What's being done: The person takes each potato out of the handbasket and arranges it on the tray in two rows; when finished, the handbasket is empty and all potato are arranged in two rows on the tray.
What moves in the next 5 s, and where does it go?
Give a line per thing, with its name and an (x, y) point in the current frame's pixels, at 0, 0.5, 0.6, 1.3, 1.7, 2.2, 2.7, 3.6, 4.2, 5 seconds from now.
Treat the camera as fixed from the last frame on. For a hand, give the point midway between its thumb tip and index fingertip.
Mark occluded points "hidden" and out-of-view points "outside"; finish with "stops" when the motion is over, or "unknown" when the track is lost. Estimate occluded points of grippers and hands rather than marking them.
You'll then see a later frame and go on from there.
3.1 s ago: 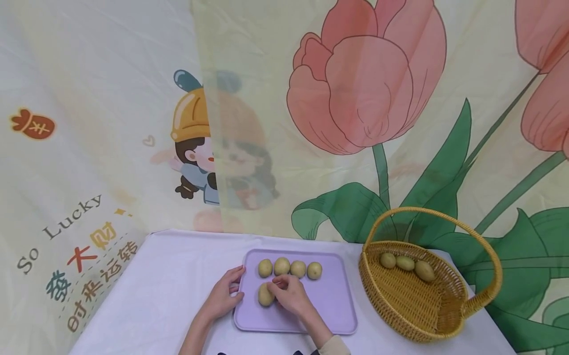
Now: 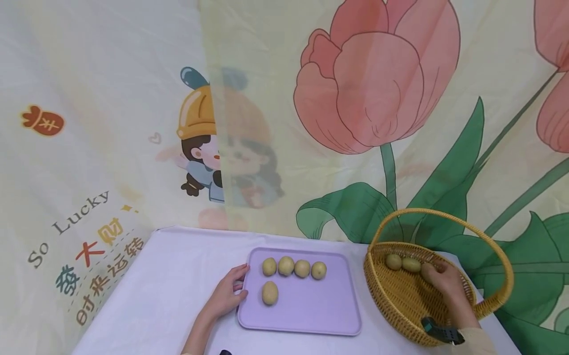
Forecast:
potato: (429, 272) (428, 273) (427, 274) (426, 275) (419, 274) (404, 269) (391, 267) (328, 280) (294, 291) (287, 291)

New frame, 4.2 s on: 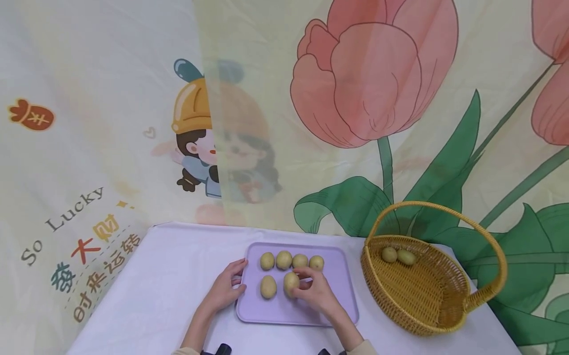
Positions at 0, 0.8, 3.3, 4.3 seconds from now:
potato: (406, 257) (406, 257) hidden (393, 257)

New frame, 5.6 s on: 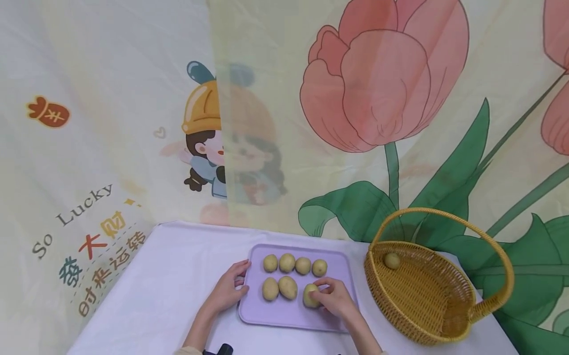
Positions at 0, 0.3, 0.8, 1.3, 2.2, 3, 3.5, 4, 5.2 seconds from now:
right hand: (310, 293) (310, 292) (307, 291) (309, 290) (316, 286) (393, 252) (390, 254) (391, 255) (386, 262)

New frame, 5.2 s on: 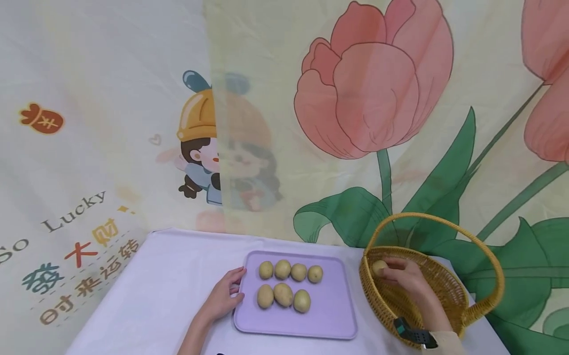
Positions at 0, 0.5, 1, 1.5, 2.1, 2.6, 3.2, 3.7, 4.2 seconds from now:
potato: (380, 269) (360, 272) (325, 293) (320, 299) stops
right hand: (381, 267) (358, 270) (324, 291) (318, 298) (318, 298) (322, 297) (323, 297) (325, 292) unknown

